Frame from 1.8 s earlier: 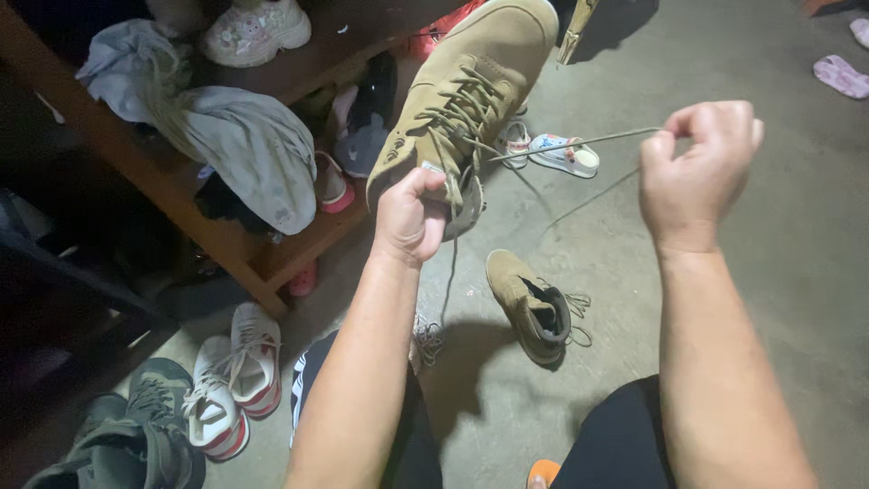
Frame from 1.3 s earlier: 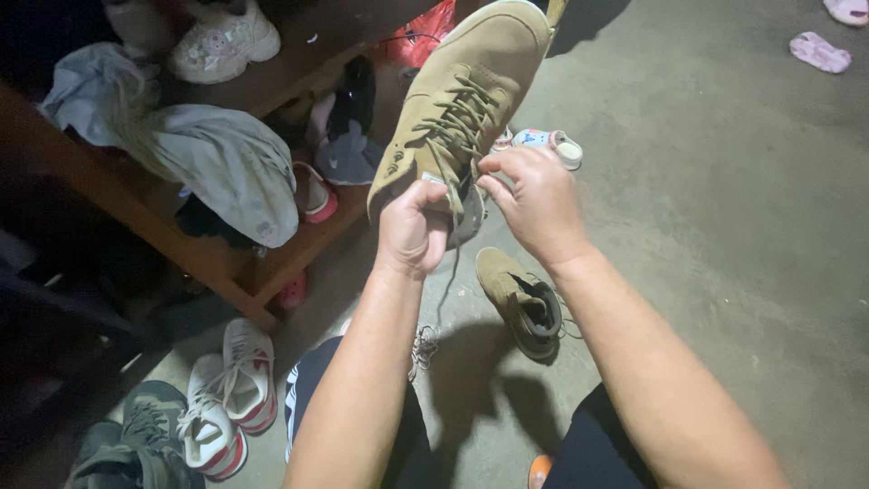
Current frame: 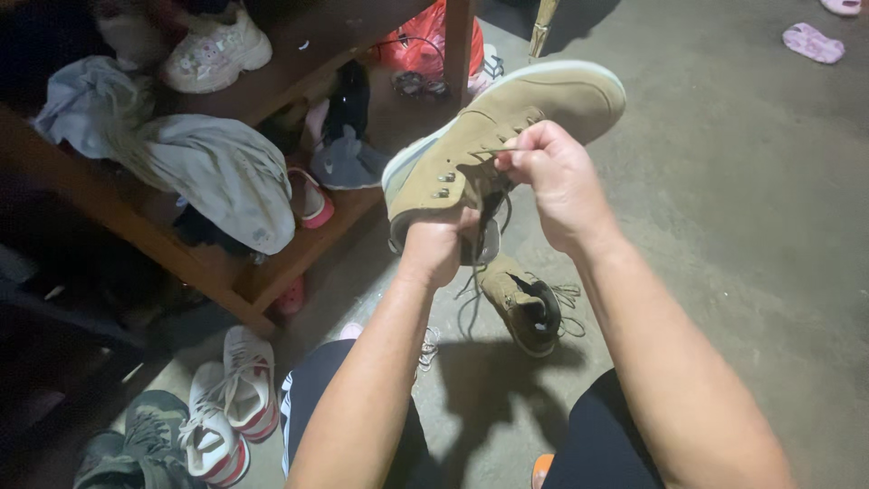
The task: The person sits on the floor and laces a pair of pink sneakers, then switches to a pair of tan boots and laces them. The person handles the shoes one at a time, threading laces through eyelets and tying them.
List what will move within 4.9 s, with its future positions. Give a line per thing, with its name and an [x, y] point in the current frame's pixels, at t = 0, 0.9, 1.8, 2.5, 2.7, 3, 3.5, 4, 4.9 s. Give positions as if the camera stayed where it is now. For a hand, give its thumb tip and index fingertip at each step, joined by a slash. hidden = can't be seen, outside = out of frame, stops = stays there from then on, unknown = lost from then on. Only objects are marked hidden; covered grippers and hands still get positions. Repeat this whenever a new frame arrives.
tan boot: [489, 143] [457, 159] [487, 168] [488, 169] [488, 152] [485, 136] [491, 124] [487, 136] [478, 146]
olive-tan shoelace: [496, 156] [479, 197] [501, 215] [525, 228] [505, 195] [485, 153] [486, 148] [528, 138] [489, 177]
left hand: [473, 215]/[471, 195] [466, 205]/[470, 181] [480, 202]/[476, 187] [461, 198]/[460, 190] [459, 192]/[460, 180] [433, 178]/[456, 166] [406, 166]/[460, 153] [392, 164]/[462, 156] [453, 185]/[471, 168]
right hand: [508, 157]/[511, 155] [493, 178]/[497, 161] [505, 175]/[507, 165] [641, 144]/[629, 131] [559, 170]/[558, 159] [494, 192]/[507, 176] [504, 179]/[516, 169] [590, 134]/[595, 124] [483, 183]/[490, 181]

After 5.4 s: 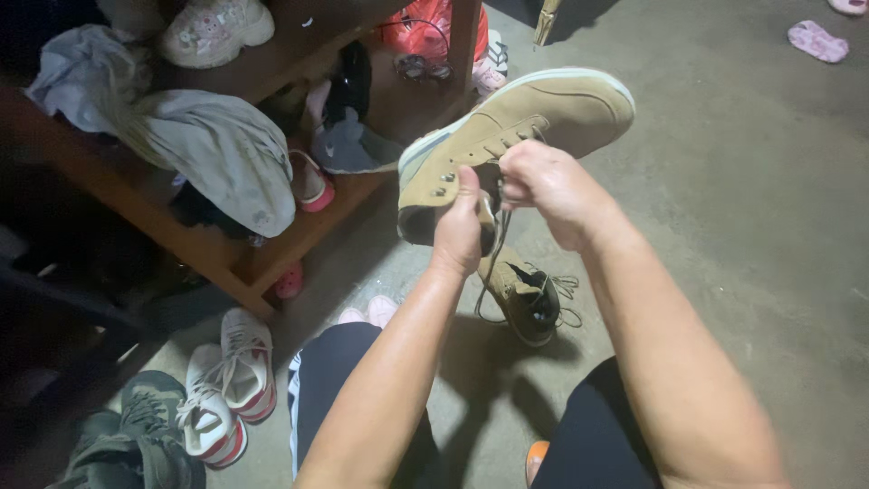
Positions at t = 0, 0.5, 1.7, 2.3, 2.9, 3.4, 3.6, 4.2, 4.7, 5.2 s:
tan boot: [502, 140] [416, 125] [460, 116] [475, 84] [473, 107] [476, 131] [433, 103] [493, 135] [494, 143] [488, 163]
olive-tan shoelace: [505, 204] [494, 150] [472, 187] [473, 122] [482, 144] [496, 186] [510, 104] [506, 187] [508, 194] [522, 196]
left hand: [459, 169]/[486, 166] [368, 143]/[399, 134] [448, 150]/[451, 148] [392, 138]/[442, 125] [420, 143]/[451, 125] [428, 149]/[457, 145] [376, 136]/[412, 118] [452, 153]/[480, 137] [489, 164]/[490, 145] [473, 156]/[487, 160]
right hand: [509, 161]/[507, 172] [620, 147]/[610, 118] [482, 138]/[486, 129] [526, 121]/[511, 137] [495, 162]/[508, 154] [546, 123]/[546, 129] [728, 85]/[716, 107] [504, 162]/[519, 142] [518, 155]/[531, 152] [569, 116]/[579, 111]

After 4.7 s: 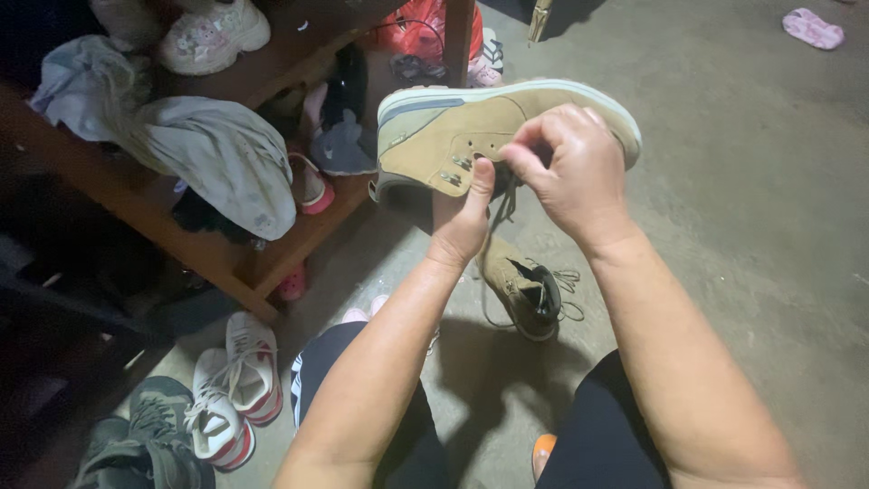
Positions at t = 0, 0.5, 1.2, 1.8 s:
tan boot: [489, 140] [485, 160] [481, 113] [485, 116]
olive-tan shoelace: [505, 190] [519, 191] [485, 144] [503, 143]
left hand: [485, 161]/[485, 141] [469, 154]/[483, 157] [396, 148]/[453, 124] [412, 140]/[460, 123]
right hand: [514, 150]/[526, 148] [562, 110]/[572, 105] [521, 170]/[522, 161] [555, 137]/[555, 124]

